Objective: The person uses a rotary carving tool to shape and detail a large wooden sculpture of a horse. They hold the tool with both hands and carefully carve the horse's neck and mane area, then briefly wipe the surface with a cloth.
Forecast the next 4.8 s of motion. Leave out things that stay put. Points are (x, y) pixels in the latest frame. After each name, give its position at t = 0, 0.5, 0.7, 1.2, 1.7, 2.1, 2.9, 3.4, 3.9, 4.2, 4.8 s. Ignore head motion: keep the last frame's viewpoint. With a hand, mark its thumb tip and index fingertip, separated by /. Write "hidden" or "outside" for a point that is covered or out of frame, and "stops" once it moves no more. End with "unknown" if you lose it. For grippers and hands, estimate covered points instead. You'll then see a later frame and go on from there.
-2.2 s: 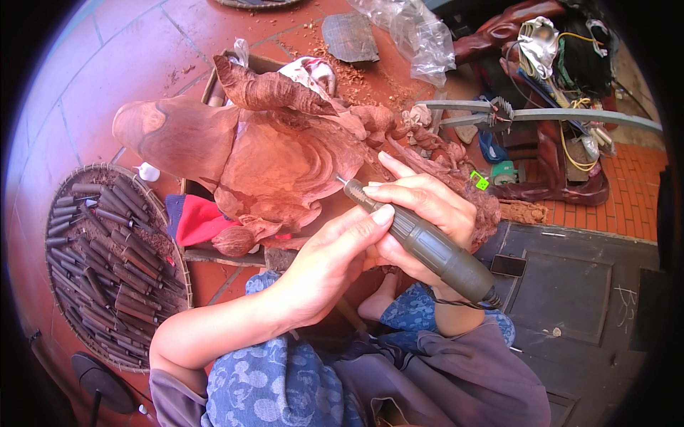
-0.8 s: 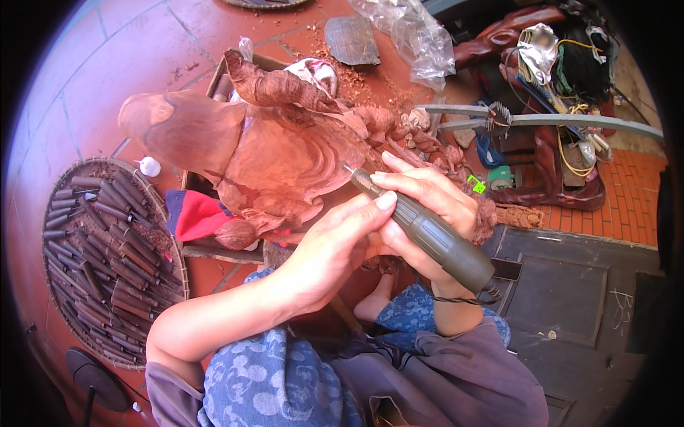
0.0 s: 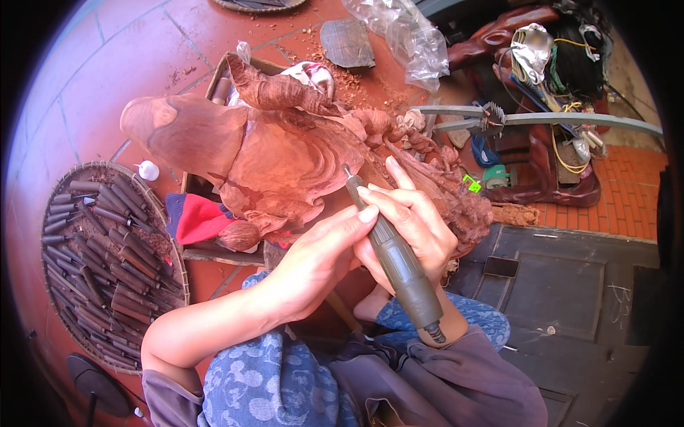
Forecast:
dark green rotary carving tool: (394, 256) (360, 284) (371, 278) (354, 286) (333, 328) (324, 317) (332, 273) (306, 294) (315, 288) (292, 298) (289, 296)
left hand: (364, 210)/(391, 213) (323, 240)/(359, 239) (337, 231)/(368, 232) (320, 234)/(355, 230) (286, 260)/(300, 231) (317, 249)/(323, 222) (326, 225)/(331, 184) (306, 254)/(305, 210) (312, 247)/(319, 204) (290, 257)/(293, 218) (287, 258)/(291, 220)
right hand: (358, 235)/(365, 190) (325, 262)/(328, 219) (339, 255)/(339, 213) (327, 256)/(328, 217) (296, 296)/(306, 277) (276, 372)/(311, 347) (296, 304)/(305, 291) (273, 333)/(283, 318) (281, 320)/(290, 309) (262, 336)/(270, 325) (256, 335)/(267, 324)

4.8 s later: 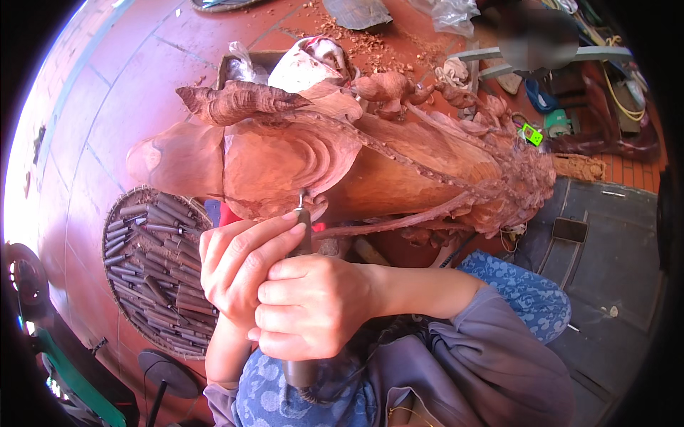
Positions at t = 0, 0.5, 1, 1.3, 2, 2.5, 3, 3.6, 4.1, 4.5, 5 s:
dark green rotary carving tool: (300, 299) (301, 299) (358, 296) (425, 261) (416, 258) (415, 258) (406, 266) (377, 286) (418, 277) (428, 246) (420, 247)
left hand: (297, 261)/(294, 224) (298, 261)/(295, 224) (317, 267)/(323, 239) (369, 260)/(403, 243) (357, 219)/(402, 222) (357, 219)/(405, 223) (353, 223)/(398, 224) (331, 240)/(375, 242) (383, 249)/(423, 252) (398, 230)/(442, 223) (387, 224)/(423, 214)
right hand: (274, 334)/(282, 324) (280, 332)/(284, 325) (335, 305)/(328, 286) (396, 255)/(399, 221) (383, 249)/(381, 210) (380, 251)/(377, 212) (372, 252)/(372, 220) (350, 267)/(349, 238) (388, 265)/(382, 224) (378, 239)/(385, 196) (370, 243)/(375, 197)

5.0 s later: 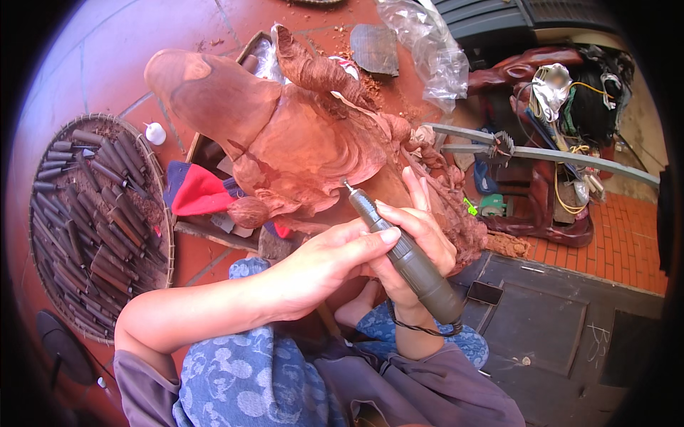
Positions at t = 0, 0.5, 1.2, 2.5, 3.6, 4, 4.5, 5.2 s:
left hand: (391, 229)/(406, 234) (376, 240)/(395, 250) (374, 241)/(398, 255) (371, 234)/(396, 244) (372, 239)/(399, 253) (371, 235)/(398, 249) (373, 230)/(398, 238) (371, 226)/(398, 232)
right hand: (358, 247)/(380, 207) (349, 256)/(363, 214) (351, 257)/(364, 218) (356, 253)/(365, 218) (364, 260)/(370, 225) (363, 260)/(368, 221) (355, 255)/(367, 211) (355, 254)/(369, 211)

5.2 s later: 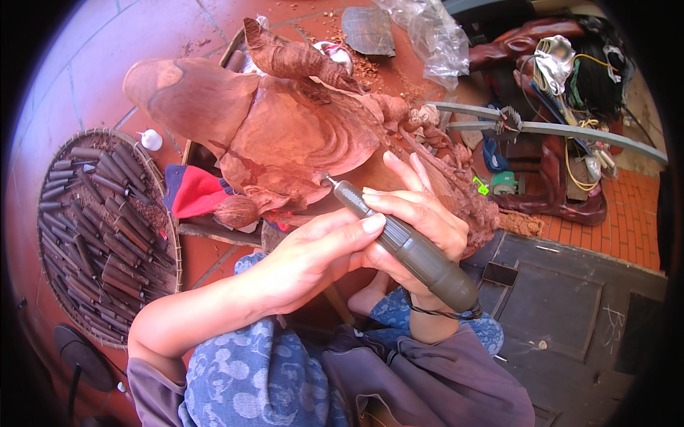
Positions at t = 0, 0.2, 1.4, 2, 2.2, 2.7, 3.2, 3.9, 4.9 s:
dark green rotary carving tool: (406, 244) (403, 252) (399, 249) (395, 251) (397, 254) (394, 253) (398, 255) (399, 249) (393, 257)
left hand: (368, 215)/(400, 220) (366, 224)/(396, 229) (361, 222)/(391, 225) (360, 225)/(389, 227) (357, 228)/(387, 232) (351, 228)/(378, 240) (351, 225)/(380, 239) (355, 217)/(384, 217) (349, 222)/(381, 221)
right hand: (355, 245)/(365, 199) (352, 254)/(363, 204) (350, 251)/(360, 202) (347, 249)/(358, 205) (348, 249)/(356, 208) (350, 248)/(354, 212) (349, 249)/(353, 213) (350, 239)/(360, 201) (349, 246)/(356, 204)

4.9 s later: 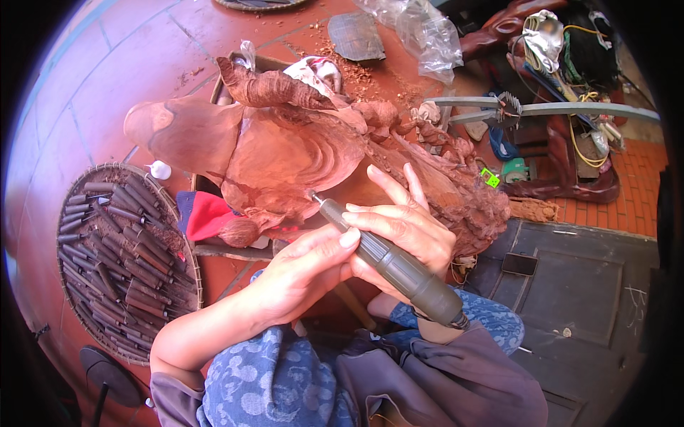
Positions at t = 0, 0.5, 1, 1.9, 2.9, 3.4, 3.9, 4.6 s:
dark green rotary carving tool: (391, 262) (392, 258) (380, 265) (369, 270) (344, 282) (366, 291) (315, 320) (294, 281)
left hand: (344, 232)/(378, 227) (348, 228)/(380, 223) (335, 231)/(366, 227) (336, 230)/(365, 231) (307, 241)/(341, 232) (312, 275)/(309, 251) (278, 248)/(283, 225) (316, 224)/(301, 199)
right hand: (349, 254)/(349, 214) (351, 249)/(355, 211) (338, 253)/(344, 215) (341, 250)/(347, 211) (314, 258)/(319, 222) (337, 272)/(339, 242) (271, 328)/(294, 308) (256, 342)/(277, 329)

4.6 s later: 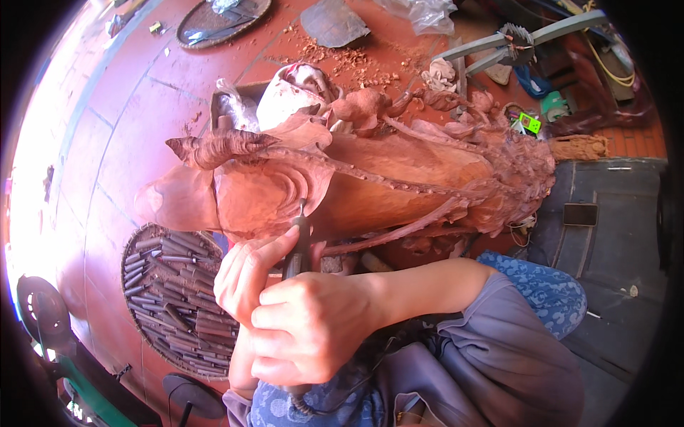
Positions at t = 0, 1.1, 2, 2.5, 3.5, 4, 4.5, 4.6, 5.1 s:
dark green rotary carving tool: (295, 307) (284, 315) (293, 310) (293, 312) (296, 308) (290, 310) (299, 312) (302, 307) (283, 318)
left hand: (313, 247)/(286, 232) (292, 258)/(274, 239) (304, 254)/(287, 231) (307, 257)/(286, 234) (321, 252)/(294, 232) (306, 259)/(285, 235) (317, 258)/(292, 233) (321, 254)/(296, 228) (301, 266)/(273, 244)
right hand: (272, 361)/(286, 350) (258, 368)/(271, 356) (264, 355)/(279, 350) (275, 364)/(284, 350) (275, 360)/(286, 349) (263, 359)/(276, 352) (270, 361)/(284, 354) (272, 357)/(283, 350) (260, 365)/(274, 358)

